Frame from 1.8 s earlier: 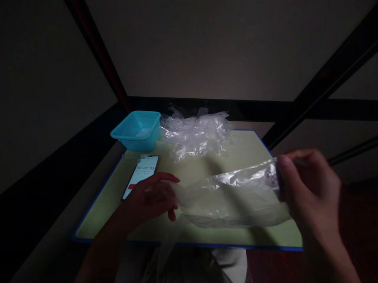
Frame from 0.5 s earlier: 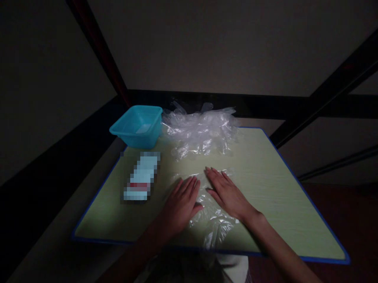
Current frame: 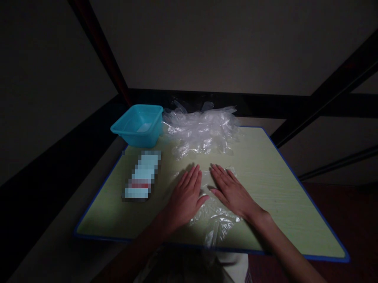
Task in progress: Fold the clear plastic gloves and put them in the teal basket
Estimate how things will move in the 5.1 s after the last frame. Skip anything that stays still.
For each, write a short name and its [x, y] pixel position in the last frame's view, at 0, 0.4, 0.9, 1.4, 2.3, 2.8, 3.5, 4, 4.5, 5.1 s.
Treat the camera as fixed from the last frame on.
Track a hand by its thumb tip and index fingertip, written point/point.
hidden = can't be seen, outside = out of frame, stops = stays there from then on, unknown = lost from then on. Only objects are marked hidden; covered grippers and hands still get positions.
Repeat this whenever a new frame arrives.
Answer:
clear plastic glove: [205, 200] [205, 199] [204, 196] [203, 196] [203, 197] [206, 195] [214, 195] [215, 194] [216, 194] [211, 193]
left hand: [206, 196]/[201, 174] [207, 194]/[199, 170] [214, 251]/[216, 231] [215, 256]/[213, 244] [213, 242]/[218, 246] [208, 214]/[215, 216] [209, 194]/[217, 189] [209, 192]/[217, 188] [212, 195]/[219, 193] [229, 253]/[226, 209]
right hand: [209, 190]/[209, 170] [211, 188]/[213, 167] [217, 194]/[215, 190] [230, 200]/[231, 203] [230, 240]/[224, 213] [232, 220]/[230, 220] [234, 218]/[236, 224] [235, 215]/[235, 220] [233, 212]/[233, 213] [225, 254]/[224, 213]

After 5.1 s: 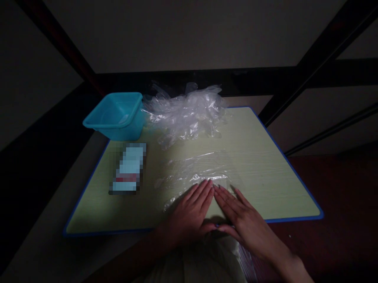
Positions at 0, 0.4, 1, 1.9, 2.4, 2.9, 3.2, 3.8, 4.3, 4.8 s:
clear plastic glove: [200, 177] [201, 177] [198, 180] [214, 185] [208, 193] [206, 195] stops
left hand: [219, 228]/[215, 190] [219, 229]/[215, 191] [213, 247]/[213, 196] [186, 209]/[191, 180] [182, 207]/[187, 172] [195, 251]/[199, 202] [192, 237]/[194, 202] [184, 213]/[194, 202] stops
right hand: [215, 229]/[212, 193] [233, 224]/[229, 194] [233, 186]/[220, 171] [242, 203]/[232, 179] [240, 238]/[228, 205] [228, 226]/[211, 215] [224, 236]/[210, 221] [238, 222]/[221, 213] [234, 202]/[217, 197] [228, 197]/[209, 199]

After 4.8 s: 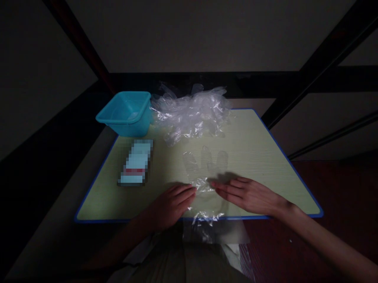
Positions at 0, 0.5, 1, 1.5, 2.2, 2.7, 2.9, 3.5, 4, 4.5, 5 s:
clear plastic glove: [208, 191] [207, 191] [208, 186] [207, 175] [208, 171] [209, 170] [208, 169] stops
left hand: [189, 204]/[196, 198] [188, 203]/[198, 197] [186, 192]/[197, 190] [194, 180]/[191, 184] [194, 172]/[192, 177] [189, 172]/[191, 172] [191, 169]/[191, 169] [193, 165]/[188, 162] [192, 174]/[187, 159] [193, 175]/[188, 160] [191, 177]/[185, 157]
right hand: [231, 192]/[213, 194] [225, 199]/[209, 193] [226, 196]/[210, 191] [223, 185]/[213, 186] [226, 176]/[221, 165] [226, 174]/[224, 164] [226, 174]/[225, 165] [233, 173]/[234, 162] [235, 179]/[237, 171] [230, 178]/[232, 167] [230, 177]/[230, 167]

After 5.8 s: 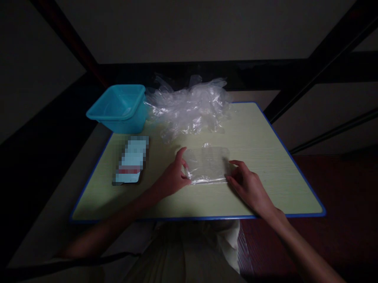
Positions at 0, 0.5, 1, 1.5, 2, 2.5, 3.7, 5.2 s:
left hand: [188, 182]/[187, 149] [201, 175]/[202, 161] [207, 179]/[205, 160] [214, 203]/[215, 178] [213, 202]/[215, 180] unknown
right hand: [228, 176]/[227, 164] [221, 172]/[211, 157] [232, 153]/[230, 145] [221, 151]/[221, 140] [223, 150]/[222, 140] [224, 150]/[223, 139] [228, 211]/[229, 181] [207, 165]/[205, 150]

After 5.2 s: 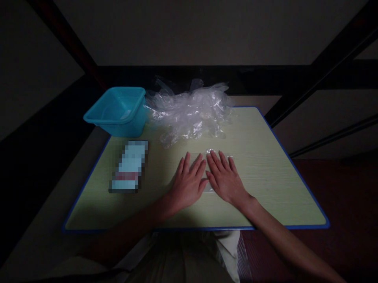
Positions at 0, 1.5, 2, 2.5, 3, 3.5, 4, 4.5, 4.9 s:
clear plastic glove: [207, 172] [209, 172] [210, 171] [210, 170] [211, 171] [222, 187] [204, 187] [200, 178] [199, 184]
left hand: [207, 181]/[205, 162] [198, 195]/[198, 191] [199, 192]/[198, 190] [194, 185]/[194, 190] [194, 183]/[197, 189] [190, 182]/[191, 183] unknown
right hand: [208, 172]/[206, 155] [236, 190]/[223, 186] [237, 189]/[229, 189] [235, 186]/[230, 186] [239, 184]/[233, 185] [259, 189]/[253, 190] [225, 165]/[227, 171] [218, 171]/[215, 169] [230, 207]/[221, 189]

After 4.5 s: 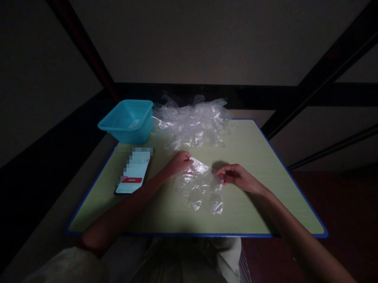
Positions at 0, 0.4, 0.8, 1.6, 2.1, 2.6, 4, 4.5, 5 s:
clear plastic glove: [201, 183] [200, 189] [200, 192] [202, 192] [202, 192] [203, 192] [203, 180] [201, 179] [200, 179]
left hand: [192, 162]/[190, 162] [184, 173]/[188, 171] [200, 222]/[196, 195] [193, 211]/[202, 202] [194, 210]/[202, 202] [189, 208]/[197, 201] [190, 185]/[182, 193] [190, 180]/[183, 187] [184, 187]/[182, 183]
right hand: [219, 177]/[216, 175] [230, 212]/[221, 194] [228, 220]/[220, 198] [227, 208]/[218, 199] [226, 202]/[212, 195] [225, 203]/[211, 196] [217, 181]/[220, 192] [216, 176]/[218, 185] [217, 176]/[214, 174]

